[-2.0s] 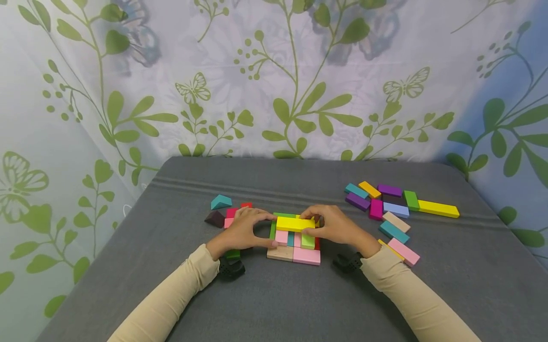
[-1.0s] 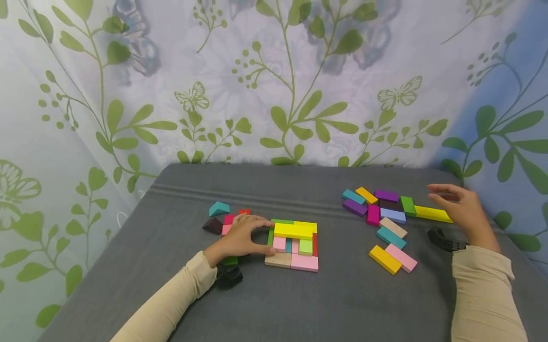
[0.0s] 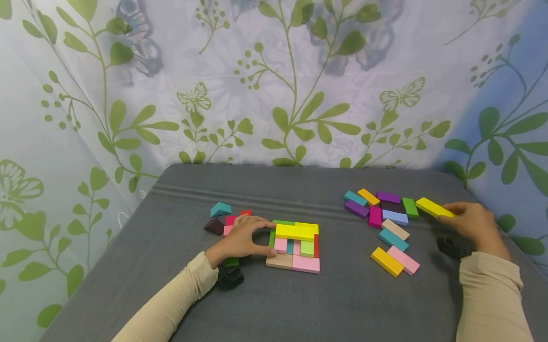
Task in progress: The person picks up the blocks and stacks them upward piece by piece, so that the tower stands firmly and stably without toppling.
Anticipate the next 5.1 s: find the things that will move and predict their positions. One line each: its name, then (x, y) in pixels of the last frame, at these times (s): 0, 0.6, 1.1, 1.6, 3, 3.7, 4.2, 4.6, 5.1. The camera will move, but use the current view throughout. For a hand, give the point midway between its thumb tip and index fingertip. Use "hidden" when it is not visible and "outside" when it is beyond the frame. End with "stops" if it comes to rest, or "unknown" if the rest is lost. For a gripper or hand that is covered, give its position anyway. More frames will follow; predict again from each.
long yellow block: (434, 209) (395, 196) (354, 201) (318, 221) (289, 241) (289, 240) (291, 236) stops
orange-yellow block: (387, 262) (387, 262) (387, 262) (387, 262) (387, 262) (387, 262) (387, 262) (384, 260) (363, 246)
right hand: (450, 214) (405, 200) (368, 207) (329, 227) (305, 246) (312, 241) (368, 247) (387, 260) (364, 251)

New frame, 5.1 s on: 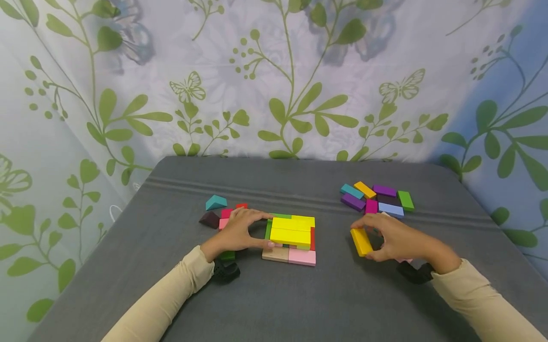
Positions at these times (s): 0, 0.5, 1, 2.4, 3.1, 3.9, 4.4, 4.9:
orange-yellow block: (361, 241) (314, 225) (287, 227) stops
pink block: (400, 254) (400, 254) (400, 254) (400, 254) (366, 238) (314, 228) (299, 228) (299, 228)
left hand: (277, 232) (278, 230) (280, 230) (290, 231) stops
right hand: (361, 245) (316, 226) (288, 226) (406, 247) (373, 243) (320, 231) (305, 232) (305, 232)

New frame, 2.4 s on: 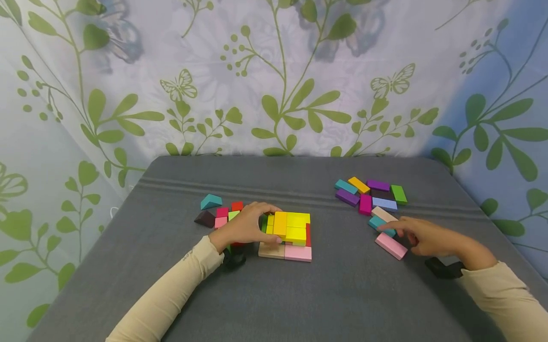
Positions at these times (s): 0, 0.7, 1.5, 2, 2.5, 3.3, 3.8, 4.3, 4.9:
pink block: (391, 245) (360, 233) (308, 224) (293, 226) stops
natural wood block: (384, 215) (384, 215) (384, 215) (384, 215) (384, 215) (384, 215) (384, 216) (387, 215) (369, 200)
right hand: (399, 241) (367, 237) (315, 227) (301, 229) (300, 229) (345, 202) (399, 220) (401, 218) (381, 206)

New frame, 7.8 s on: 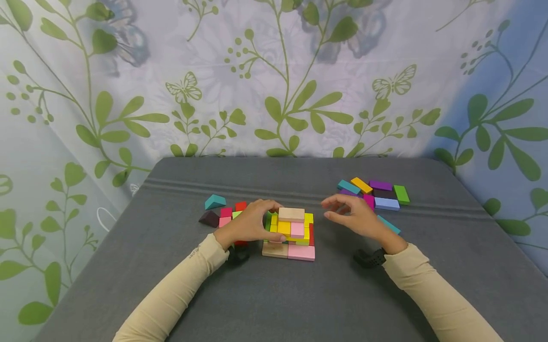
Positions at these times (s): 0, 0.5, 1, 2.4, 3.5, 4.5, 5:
teal block: (390, 225) (390, 225) (384, 227) (313, 225) (292, 226) stops
right hand: (329, 211) (381, 217) (393, 232) (323, 229) (303, 231) (323, 210) (371, 200)

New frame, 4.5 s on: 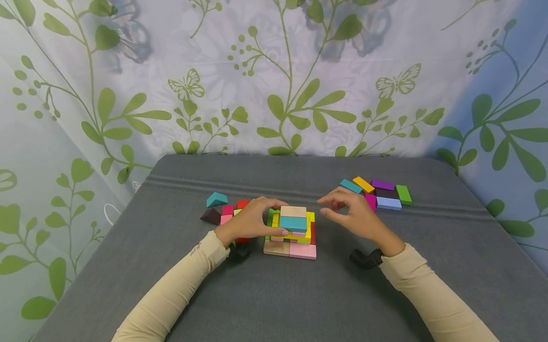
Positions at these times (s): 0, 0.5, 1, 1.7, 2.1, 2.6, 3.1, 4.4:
magenta block: (371, 200) (370, 204) (364, 216) (330, 203) (306, 202) (294, 207) stops
right hand: (325, 209) (373, 199) (371, 213) (341, 209) (318, 208) (306, 211) (306, 212) (361, 201)

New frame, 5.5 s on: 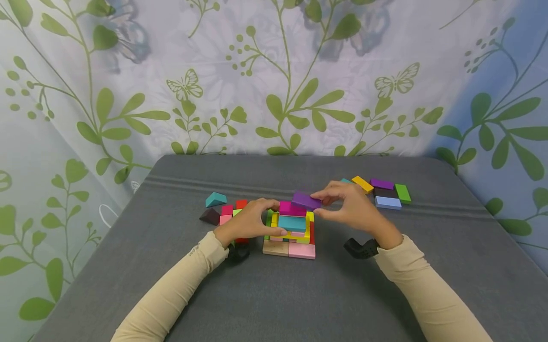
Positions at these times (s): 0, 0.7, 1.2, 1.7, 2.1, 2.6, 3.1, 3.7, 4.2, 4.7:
purple block: (307, 200) (293, 222) stops
teal block: (346, 181) (346, 181) (346, 181) (346, 181) (346, 181) (347, 185) (349, 186) (341, 194) (316, 189) (296, 201)
right hand: (318, 207) (305, 227) (306, 218) (308, 216) (309, 214) (351, 190) (361, 190) (353, 197) (329, 194) (309, 205)

